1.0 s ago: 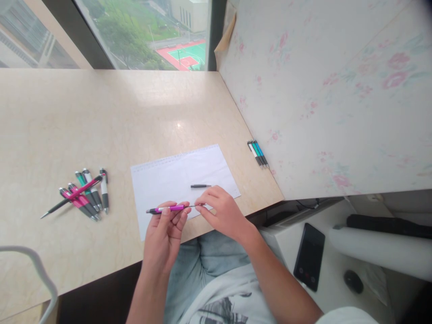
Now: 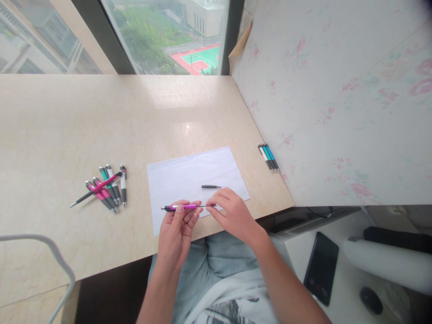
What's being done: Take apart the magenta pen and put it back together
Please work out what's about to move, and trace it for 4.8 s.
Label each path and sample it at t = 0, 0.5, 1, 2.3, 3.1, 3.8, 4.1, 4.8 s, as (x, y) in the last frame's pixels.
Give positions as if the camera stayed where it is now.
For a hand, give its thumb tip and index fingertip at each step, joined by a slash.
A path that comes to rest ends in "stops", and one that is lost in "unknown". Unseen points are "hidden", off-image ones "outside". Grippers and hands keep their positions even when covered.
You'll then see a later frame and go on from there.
magenta pen barrel: (181, 208) (182, 208) (177, 208) (159, 209) (160, 208) (167, 208) (167, 209) (163, 211)
thin ink refill: (203, 206) (204, 206) (202, 206) (185, 203) (187, 202) (189, 204) (194, 207) (199, 182)
small pen spring: hidden hidden (212, 205) hidden (208, 172) (205, 178) stops
left hand: (182, 206)/(186, 203) (183, 206)/(187, 204) (179, 205)/(183, 204) (161, 206)/(166, 204) (162, 205)/(167, 204) (167, 206)/(172, 204) (168, 207)/(173, 204) (164, 208)/(170, 206)
right hand: (210, 209)/(207, 210) (210, 208)/(208, 210) (212, 207)/(209, 209) (208, 186)/(205, 188) (208, 179)/(205, 179) (198, 205)/(193, 207) (210, 207)/(205, 210) (207, 192)/(203, 186)

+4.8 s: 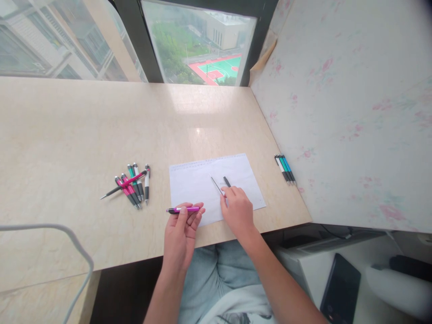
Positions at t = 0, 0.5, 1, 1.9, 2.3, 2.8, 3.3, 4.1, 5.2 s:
magenta pen barrel: (184, 211) (187, 210) (198, 213) (193, 212) (192, 211) (192, 210) (203, 198) (201, 187) (201, 191)
small white pen click piece: hidden hidden hidden (221, 210) (218, 189) (215, 187) stops
left hand: (186, 208)/(190, 206) (189, 208)/(192, 206) (205, 215)/(204, 210) (194, 210)/(199, 208) (195, 210)/(198, 207) (196, 209)/(186, 196) (207, 201)/(198, 186) (205, 189)/(202, 180) (211, 224)/(214, 227)
right hand: (224, 197)/(221, 191) (226, 196)/(221, 193) (218, 213)/(212, 207) (223, 209)/(223, 217) (222, 195)/(217, 192) (215, 189)/(212, 189) (220, 201)/(215, 199) (230, 207)/(224, 206) (236, 216)/(237, 229)

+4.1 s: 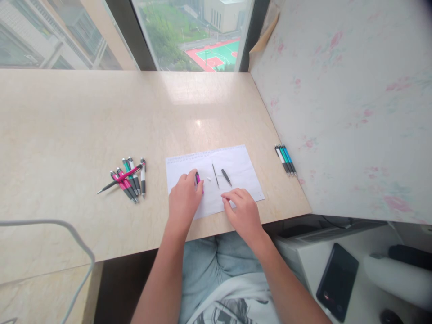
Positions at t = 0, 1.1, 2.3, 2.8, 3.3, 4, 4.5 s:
magenta pen barrel: (198, 180) (198, 184) (198, 184) (198, 184) (198, 178) (200, 195) (201, 198)
small white pen click piece: (209, 179) (209, 179) (209, 179) (209, 179) (211, 187) (214, 200) (216, 203)
left hand: (202, 182)/(199, 173) (207, 217)/(211, 220) (209, 219)/(211, 221) (200, 196)/(196, 188) (200, 181)/(195, 175) (198, 196)/(194, 192) (200, 200)/(196, 195)
right hand: (227, 200)/(221, 199) (233, 209)/(234, 221) (234, 209)/(235, 219) (232, 207)/(232, 215) (214, 180)/(212, 181) (219, 203)/(214, 202) (221, 205)/(215, 203)

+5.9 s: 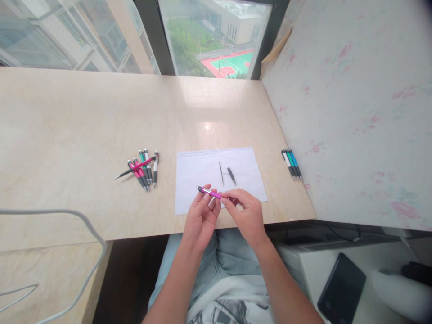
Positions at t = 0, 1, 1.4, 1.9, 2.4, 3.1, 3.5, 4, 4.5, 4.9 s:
magenta pen barrel: (210, 193) (195, 187) (190, 186) (192, 188) (202, 190) (207, 191) (205, 191) (198, 189) (191, 186) (193, 188)
thin ink refill: (221, 173) (213, 175) (214, 188) (221, 195) (223, 195) (224, 196) (223, 194) (213, 189) (207, 185) (212, 186)
left hand: (210, 197)/(208, 187) (195, 191)/(195, 184) (191, 190)/(190, 184) (193, 190)/(191, 184) (205, 193)/(203, 187) (209, 194)/(208, 188) (208, 194)/(206, 189) (196, 193)/(197, 188) (191, 191)/(191, 185) (195, 189)/(194, 186)
right hand: (225, 200)/(220, 198) (227, 182)/(222, 181) (226, 192)/(221, 192) (237, 199)/(230, 199) (232, 201)/(226, 198) (233, 199)/(233, 208) (229, 196)/(230, 204) (224, 191)/(221, 186) (225, 175)/(224, 179) (232, 184)/(233, 187)

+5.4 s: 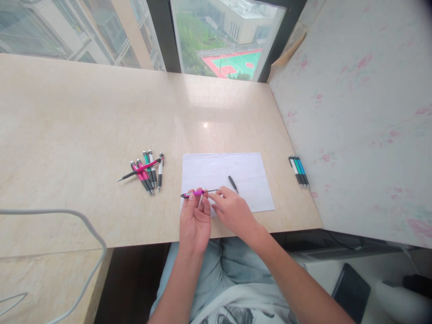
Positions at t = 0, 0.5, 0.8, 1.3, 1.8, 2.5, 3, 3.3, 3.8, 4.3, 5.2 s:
magenta pen barrel: (194, 193) (187, 194) (188, 193) (190, 193) (190, 193) (202, 187) (208, 189) (203, 188) (202, 187) (203, 188) (212, 190)
black pen grip and tip: (234, 184) (234, 184) (224, 187) (221, 188) (240, 174) (242, 174) (242, 174) (242, 174) (244, 182) (247, 186) (236, 189)
thin ink refill: (211, 191) (205, 189) (209, 188) (210, 189) (211, 188) (224, 185) (226, 188) (221, 185) (223, 185) (224, 186) hidden
small pen spring: hidden hidden hidden hidden hidden (237, 184) (230, 187) (227, 185) (230, 184) (230, 185) hidden
left hand: (194, 197)/(194, 192) (188, 196)/(187, 192) (192, 194)/(188, 190) (194, 195)/(191, 191) (193, 194)/(190, 191) (207, 190)/(202, 186) (212, 191)/(209, 188) (203, 190)/(203, 186) (205, 189)/(202, 186) (206, 190)/(202, 186) (215, 192)/(212, 188)
right hand: (215, 204)/(208, 199) (215, 195)/(212, 197) (231, 191)/(224, 188) (223, 192)/(222, 195) (243, 178)/(242, 181) (243, 183)/(240, 182) (233, 187)/(232, 188) (244, 184)/(243, 178) (251, 187)/(247, 185) (257, 189)/(254, 186) (246, 192)/(243, 189)

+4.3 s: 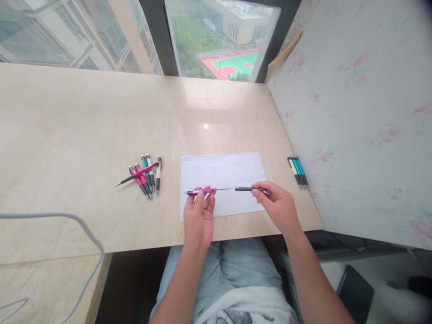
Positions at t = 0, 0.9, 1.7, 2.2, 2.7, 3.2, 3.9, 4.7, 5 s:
magenta pen barrel: (200, 192) (209, 194) (209, 195) (207, 194) (207, 195) (209, 195) (208, 196) (210, 195) (215, 194)
black pen grip and tip: (244, 189) (233, 193) (234, 195) (232, 196) (231, 196) (233, 195) (230, 197) (228, 201) (235, 203)
left hand: (204, 193)/(200, 190) (212, 196)/(210, 191) (214, 196)/(212, 193) (212, 196)/(210, 193) (212, 196)/(210, 193) (214, 197)/(211, 193) (212, 196)/(211, 193) (213, 196)/(211, 192) (220, 196)/(218, 188)
right hand: (255, 192)/(252, 189) (243, 195)/(241, 192) (244, 191)/(243, 206) (243, 196)/(244, 208) (241, 196)/(241, 201) (241, 194)/(245, 206) (238, 198)/(238, 206) (230, 201)/(225, 206) (231, 203)/(224, 192)

